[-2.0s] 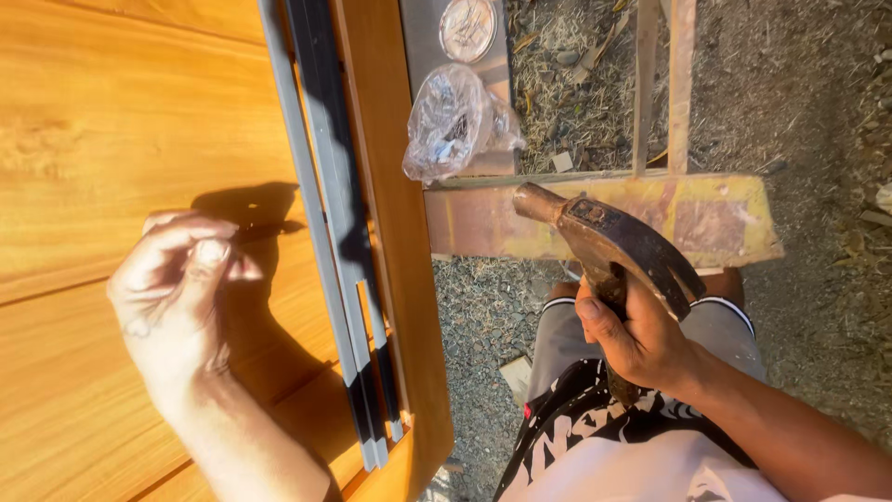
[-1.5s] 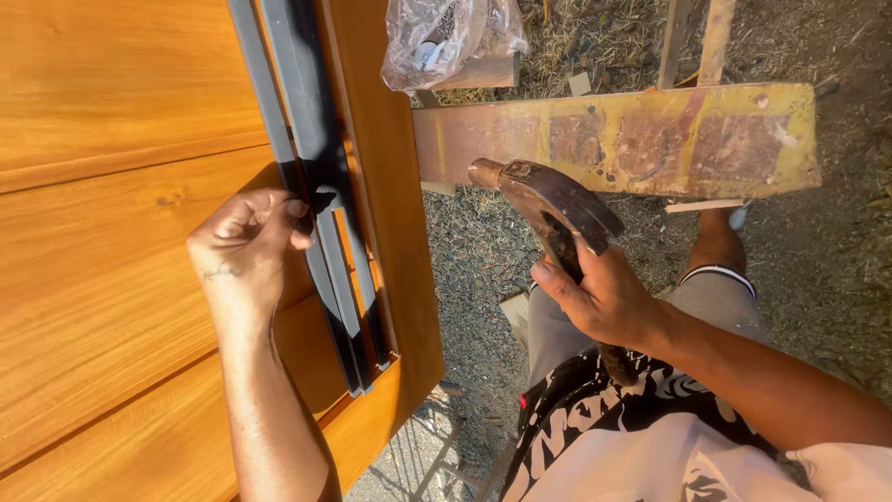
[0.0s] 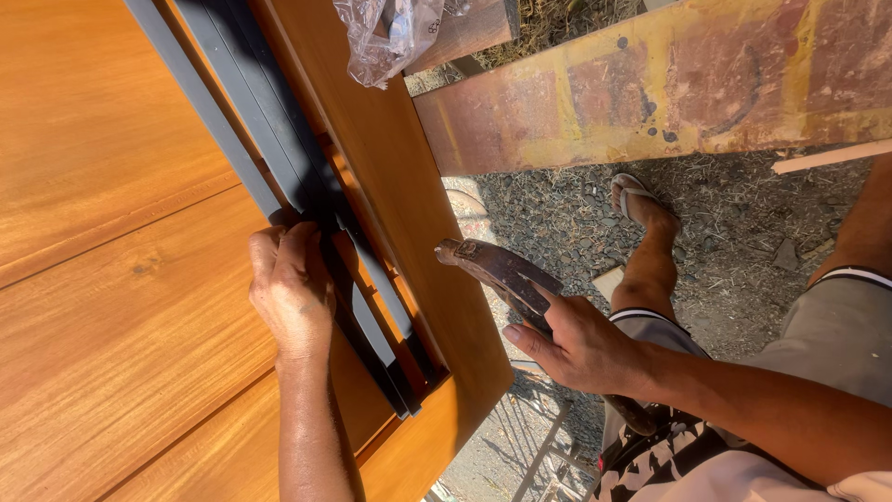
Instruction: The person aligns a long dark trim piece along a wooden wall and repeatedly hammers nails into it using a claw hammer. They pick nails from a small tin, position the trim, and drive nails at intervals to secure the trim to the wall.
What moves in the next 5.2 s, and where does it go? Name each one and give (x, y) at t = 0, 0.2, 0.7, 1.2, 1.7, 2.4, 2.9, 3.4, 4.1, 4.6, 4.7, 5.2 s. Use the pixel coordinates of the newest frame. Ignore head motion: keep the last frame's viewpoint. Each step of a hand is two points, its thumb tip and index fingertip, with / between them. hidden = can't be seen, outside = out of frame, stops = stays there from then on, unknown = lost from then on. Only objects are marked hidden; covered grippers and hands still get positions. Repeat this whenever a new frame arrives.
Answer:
claw hammer: (544, 314) (530, 310) (400, 284) (419, 279) (463, 260) (411, 270) (417, 267) (444, 282) (431, 278) (388, 262) (405, 263) (421, 278)
left hand: (309, 237)/(312, 226) (316, 236)/(311, 225) (319, 240)/(311, 225) (313, 240)/(310, 224) (340, 263)/(314, 249) (342, 275)/(334, 251) (340, 280)/(330, 249) (342, 276)/(337, 253) (340, 279)/(347, 275) (341, 268)/(355, 280) (340, 268)/(350, 269) (338, 272)/(338, 253)
right hand: (514, 335)/(521, 323) (503, 331)/(511, 319) (385, 299)/(380, 280) (404, 297)/(396, 271) (449, 281)/(445, 271) (401, 285)/(388, 251) (413, 292)/(410, 262) (419, 291)/(408, 271) (402, 288)/(391, 280) (380, 276)/(378, 271) (391, 274)/(384, 258) (405, 292)/(396, 272)

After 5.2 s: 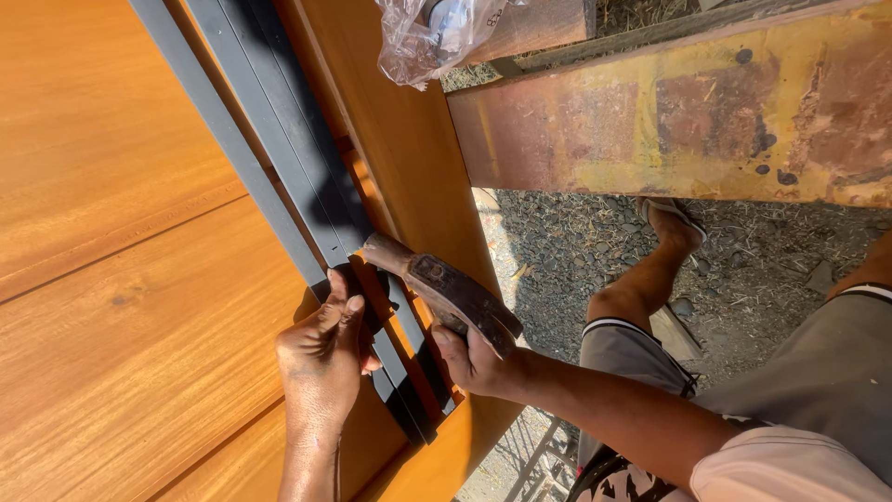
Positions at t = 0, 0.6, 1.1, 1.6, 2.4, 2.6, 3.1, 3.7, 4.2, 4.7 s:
claw hammer: (450, 318) (431, 307) (410, 303) (418, 296) outside outside (845, 343) (784, 239) (796, 215) (785, 230)
left hand: (357, 308)/(358, 284) (360, 301)/(360, 278) (363, 310)/(372, 305) (366, 299)/(372, 281) (676, 419)/(665, 417) (635, 383)/(634, 391) (625, 351)/(630, 353) (860, 410)/(881, 427) (861, 420)/outside (801, 372)/(844, 396)
right hand: (431, 333)/(421, 309) (413, 307)/(399, 269) (410, 335)/(411, 319) (410, 316)/(414, 287) outside outside (672, 323)/(667, 270) (701, 265)/(693, 218) (712, 246)/(697, 205) (724, 269)/(691, 214)

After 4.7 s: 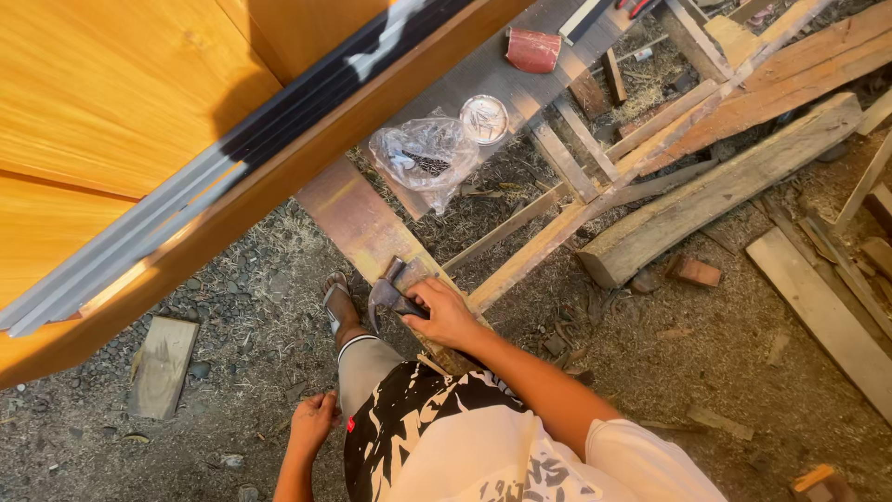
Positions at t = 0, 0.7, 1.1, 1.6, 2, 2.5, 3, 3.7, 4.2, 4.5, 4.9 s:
claw hammer: (429, 321) (424, 314) (432, 310) (426, 300) (437, 305) stops
long thin dark trim strip: hidden hidden hidden hidden (381, 89) (386, 57) (387, 61) (382, 66) (384, 63) (386, 57) (391, 58)
left hand: (337, 394)/(339, 412) (336, 410)/(339, 428) (329, 428)/(331, 449) (312, 389)/(314, 382) (296, 198)/(236, 186) (304, 161)/(238, 156) (337, 144)/(333, 113) (294, 171)/(237, 153) (265, 162)/(275, 154) (267, 155)/(276, 148) (274, 159)/(273, 144)
right hand: (406, 322)/(411, 299) (404, 320)/(408, 298) (404, 322)/(408, 295) (402, 302)/(404, 281) (493, 74)/(515, 22) (481, 5)/outside outside (497, 7)/outside (508, 2)/outside (512, 5)/outside (479, 18)/outside

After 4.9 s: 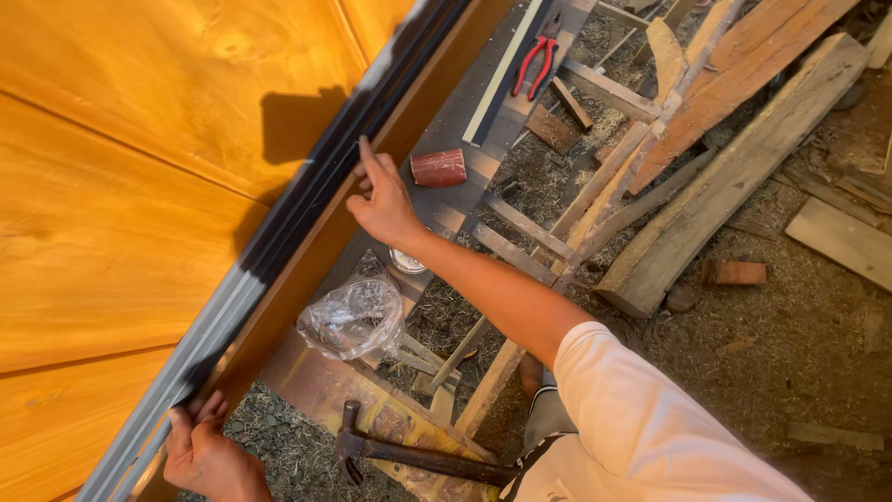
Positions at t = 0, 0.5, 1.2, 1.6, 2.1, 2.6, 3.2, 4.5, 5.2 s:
long thin dark trim strip: (283, 265) (262, 270) (332, 321) (449, 320) (504, 220) (542, 171) (442, 73) (406, 47) (416, 58)
left hand: (187, 410)/(188, 391) (202, 415)/(185, 389) (203, 426)/(203, 416) (361, 439)/(361, 421) (446, 277)/(438, 262) (281, 189)/(305, 187) (255, 213)/(275, 215) (277, 196)/(286, 194) (287, 210)/(303, 212)
right hand: (356, 197)/(363, 138) (369, 183)/(363, 143) (477, 261)/(484, 243) (591, 289)/(591, 274) (582, 159)/(572, 169) (645, 55)/(635, 63) outside outside outside

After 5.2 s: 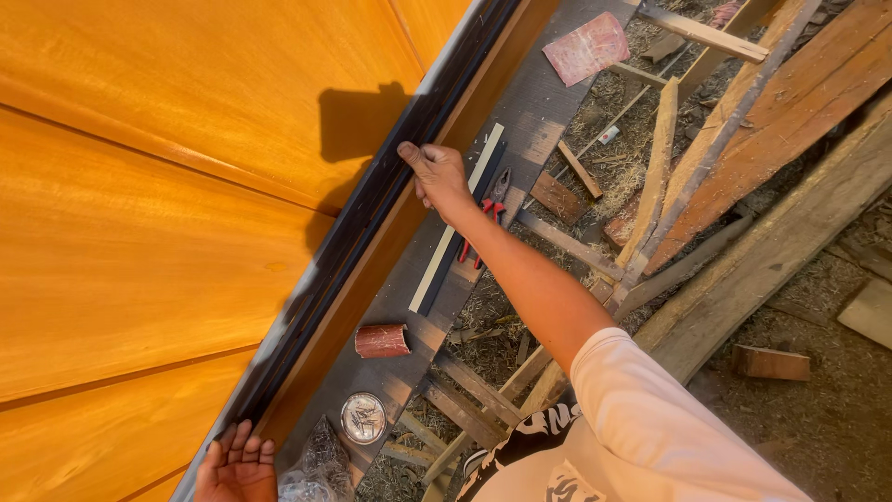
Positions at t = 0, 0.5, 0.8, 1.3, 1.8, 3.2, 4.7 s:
claw hammer: outside outside outside outside outside outside (599, 294)
long thin dark trim strip: (394, 165) (396, 163) (384, 227) (384, 227) (384, 227) (384, 227) (441, 129)
left hand: (210, 442)/(234, 426) (386, 384)/(381, 374) outside outside/(306, 491) outside outside (491, 0)/(500, 9)
right hand: (404, 145)/(425, 176) (409, 160)/(428, 182) (448, 383)/(466, 388) (452, 458)/(468, 456) (485, 474)/(500, 478) outside (564, 304)/(549, 275)

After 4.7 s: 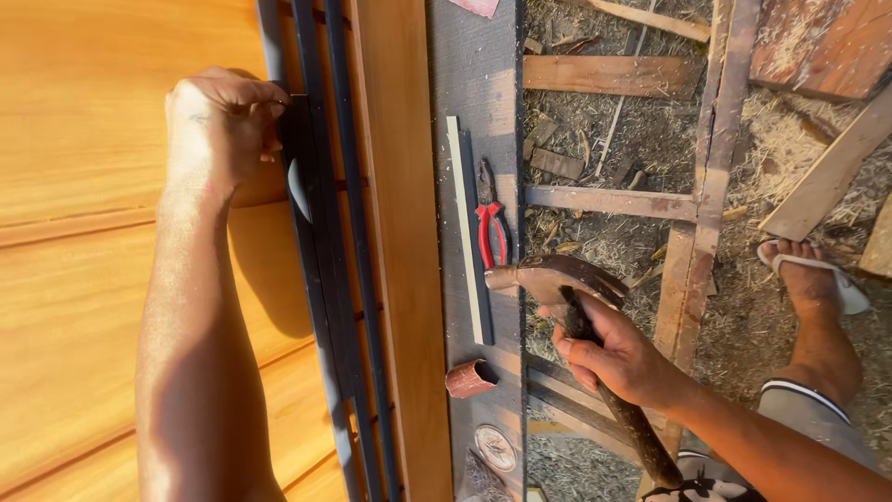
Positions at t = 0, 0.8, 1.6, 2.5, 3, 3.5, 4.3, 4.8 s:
claw hammer: (585, 335) (491, 278) (372, 174) (413, 198) (431, 177) (402, 153) (409, 154) (445, 183)
long thin dark trim strip: (321, 251) (324, 238) (313, 232) (322, 231) (324, 234) (325, 218) (325, 229) (328, 234)
left hand: (274, 107)/(285, 107) (285, 103)/(294, 93) (276, 100)/(288, 93) (279, 110)/(273, 92) (319, 135)/(287, 146) (316, 131)/(292, 146) (316, 142)/(289, 156) (318, 147)/(276, 136)
right hand: (567, 345)/(542, 308) (475, 274)/(464, 250) (354, 168)/(351, 150) (403, 193)/(399, 184) (425, 179)/(418, 167) (395, 161)/(389, 139) (400, 158)/(391, 155) (432, 188)/(426, 178)

